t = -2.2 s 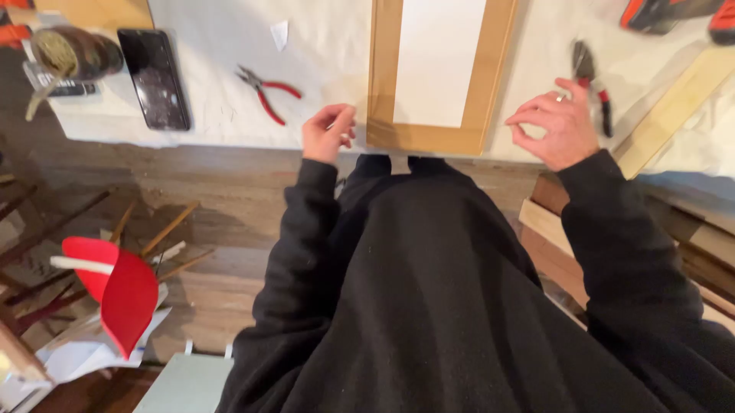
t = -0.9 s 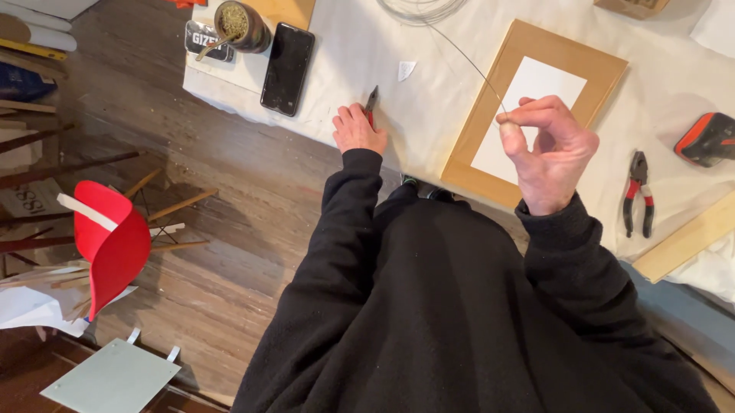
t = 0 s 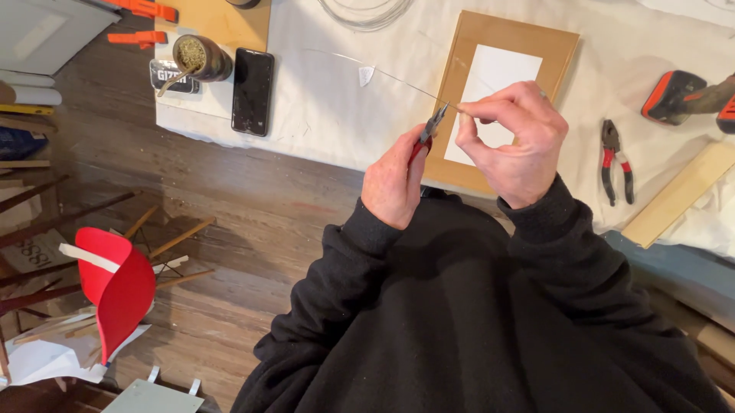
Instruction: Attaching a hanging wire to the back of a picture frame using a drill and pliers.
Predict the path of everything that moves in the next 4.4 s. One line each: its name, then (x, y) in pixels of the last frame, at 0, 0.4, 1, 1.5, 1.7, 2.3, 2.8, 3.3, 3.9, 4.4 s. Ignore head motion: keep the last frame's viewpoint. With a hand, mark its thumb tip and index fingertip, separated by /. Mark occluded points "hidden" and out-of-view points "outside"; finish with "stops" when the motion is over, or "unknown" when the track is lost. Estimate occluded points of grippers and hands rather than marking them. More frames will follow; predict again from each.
small red-handled needle-nose pliers: (428, 131) (434, 119) (434, 110) (435, 109) (436, 109) (433, 112) (427, 113) (420, 125) stops
length of thin metal wire: (396, 79) (394, 88) (376, 92) (377, 92) (384, 89) (384, 89) (379, 90) (382, 96) (391, 87) (392, 82)
left hand: (423, 152)/(427, 125) (430, 143)/(430, 111) (430, 136)/(422, 99) (430, 134)/(424, 97) (429, 133)/(425, 96) (429, 129)/(427, 128) (423, 129)/(426, 137) (427, 136)/(424, 147) (430, 141)/(438, 137) (433, 142)/(442, 132)
right hand: (465, 117)/(466, 109) (457, 119)/(457, 111) (453, 112)/(452, 100) (449, 112)/(453, 103) (450, 112)/(453, 104) (448, 112)/(453, 105) (440, 118)/(444, 107) (437, 123)/(440, 114) (440, 120)/(448, 116) (440, 120)/(446, 112)

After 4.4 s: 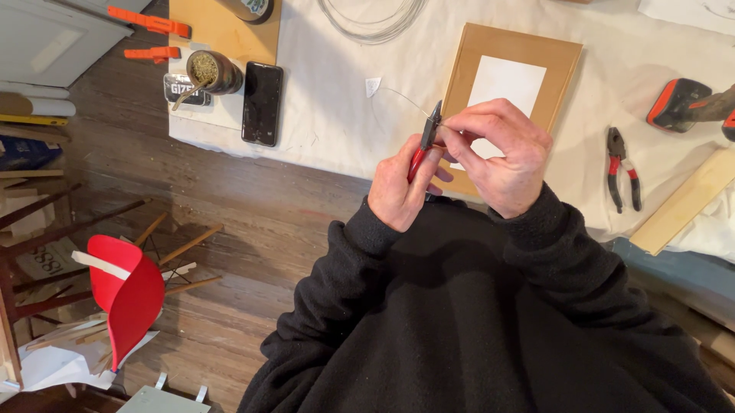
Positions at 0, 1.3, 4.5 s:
small red-handled needle-nose pliers: (427, 137) (305, 135) hidden
rolling stool with chrome foot ring: hidden (336, 251) (375, 328)
left hand: (437, 151)/(446, 141) (314, 135)/(309, 122) (356, 348)/(355, 354)
right hand: (444, 130)/(449, 122) (454, 57)/(460, 57) (296, 254)/(295, 251)

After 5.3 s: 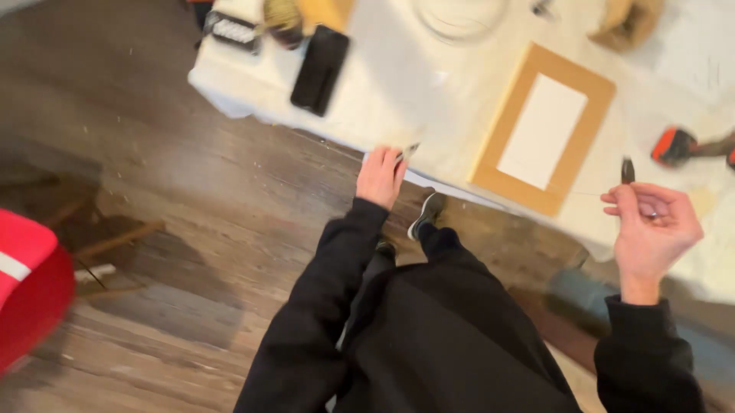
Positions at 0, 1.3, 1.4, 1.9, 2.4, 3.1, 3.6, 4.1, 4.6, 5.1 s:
small red-handled needle-nose pliers: (403, 156) (526, 120) stops
length of thin metal wire: (586, 194) (525, 250) (526, 250) (535, 236) (534, 236) (527, 233) (530, 234) (527, 229) (711, 297) (543, 212)
left hand: (403, 164)/(397, 152) (506, 196)/(504, 193) (511, 193)/(505, 190) (520, 180)/(512, 175) (521, 180)/(513, 176) (516, 174)/(510, 172) (516, 173)/(509, 169) (514, 170)/(505, 166) (603, 338)/(632, 348) (520, 194)/(533, 174)
right hand: (618, 188)/(627, 193) (547, 287)/(552, 283) (552, 287)/(557, 283) (554, 277)/(568, 276) (552, 283)/(562, 284) (546, 276)/(558, 281) (552, 281)/(563, 286) (546, 275)/(561, 282) outside (543, 241)/(565, 248)

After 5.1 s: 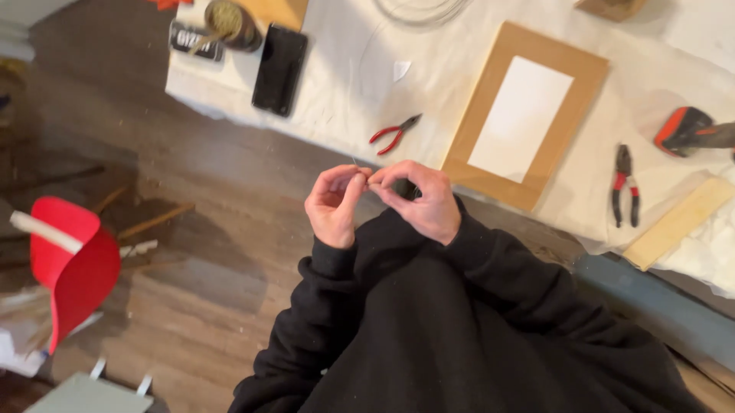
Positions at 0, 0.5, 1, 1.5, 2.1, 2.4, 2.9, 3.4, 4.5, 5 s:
small red-handled needle-nose pliers: (396, 132) (394, 132) (416, 130) (467, 178) (479, 181) (480, 184) (479, 184) (476, 185) (482, 188) (502, 174)
length of thin metal wire: (369, 179) (326, 150) (359, 158) (516, 83) (532, 125) (554, 123) (564, 124) (547, 128) (536, 123) (545, 122)
left hand: (358, 181)/(352, 168) (347, 184)/(335, 167) (368, 173)/(358, 152) (439, 178)/(444, 140) (462, 187)/(476, 151) (466, 186)/(480, 150) (467, 189)/(481, 151) (465, 190)/(479, 151) (473, 187)/(488, 146) (519, 195)/(521, 175)
right hand: (378, 192)/(385, 185) (379, 130)/(408, 133) (412, 142)/(431, 134) (459, 185)/(459, 167) (472, 190)/(471, 167) (472, 195)/(474, 171) (472, 195)/(475, 174) (471, 197)/(473, 181) (472, 197)/(474, 186) (548, 187)/(518, 140)

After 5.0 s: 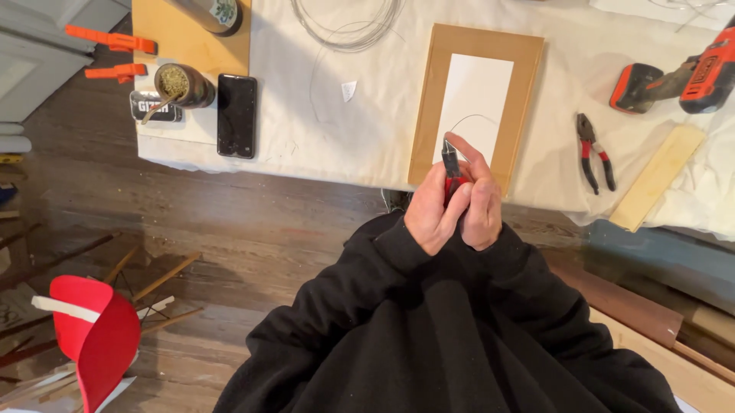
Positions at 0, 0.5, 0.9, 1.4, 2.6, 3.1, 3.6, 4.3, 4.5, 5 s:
small red-handled needle-nose pliers: (451, 172) (465, 183) (465, 173) (469, 169) (471, 167) (466, 153) (471, 151) (492, 178) (491, 174) (483, 168)
length of thin metal wire: (473, 116) (505, 151) (534, 183) (567, 193) (524, 162) (512, 127) (516, 125) (521, 142) (531, 134) (525, 172)
left hand: (468, 189)/(467, 170) (473, 196)/(471, 191) (475, 187)/(480, 184) (478, 180)/(488, 179) (477, 177)/(470, 191) (473, 162)/(467, 171) (471, 158)/(470, 168) (496, 190)/(490, 201) (498, 184)/(490, 196) (487, 175)/(477, 183)
right hand: (486, 178)/(457, 137) (491, 169)/(483, 148) (507, 150)/(498, 143) (516, 147)/(504, 134) (515, 149)/(504, 140) (519, 133)/(506, 116) (541, 138)/(548, 122) (571, 167)/(577, 145) (554, 166)/(559, 136) (539, 160)/(525, 172)

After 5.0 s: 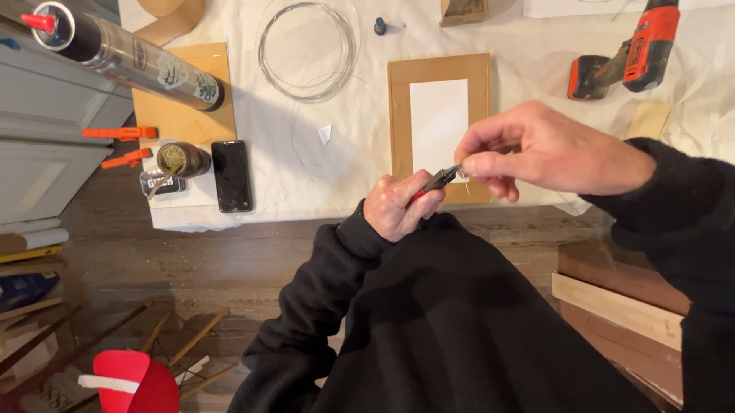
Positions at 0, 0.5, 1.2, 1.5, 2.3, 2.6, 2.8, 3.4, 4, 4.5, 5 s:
length of thin metal wire: (466, 181) (589, 249) (568, 264) (567, 273) (591, 265) (578, 245) (566, 227) (569, 269) (531, 183) (579, 255) (582, 263)
left hand: (439, 190)/(433, 198) (444, 193)/(439, 209) (441, 198)/(438, 209) (443, 197)/(439, 210) (444, 198)/(438, 211) (445, 200)/(439, 210) (443, 198)/(437, 206) (445, 194)/(436, 205) (448, 201)/(442, 209) (448, 200)/(443, 209) (443, 197)/(439, 206)
right hand: (467, 170)/(463, 181) (476, 180)/(472, 155) (470, 178)/(466, 149) (471, 171)/(466, 153) (474, 181)/(476, 154) (477, 166)/(471, 172) (474, 159)/(467, 174) (478, 169)/(474, 147) (472, 192)/(471, 173) (482, 178)/(481, 159) (476, 171)/(478, 141)

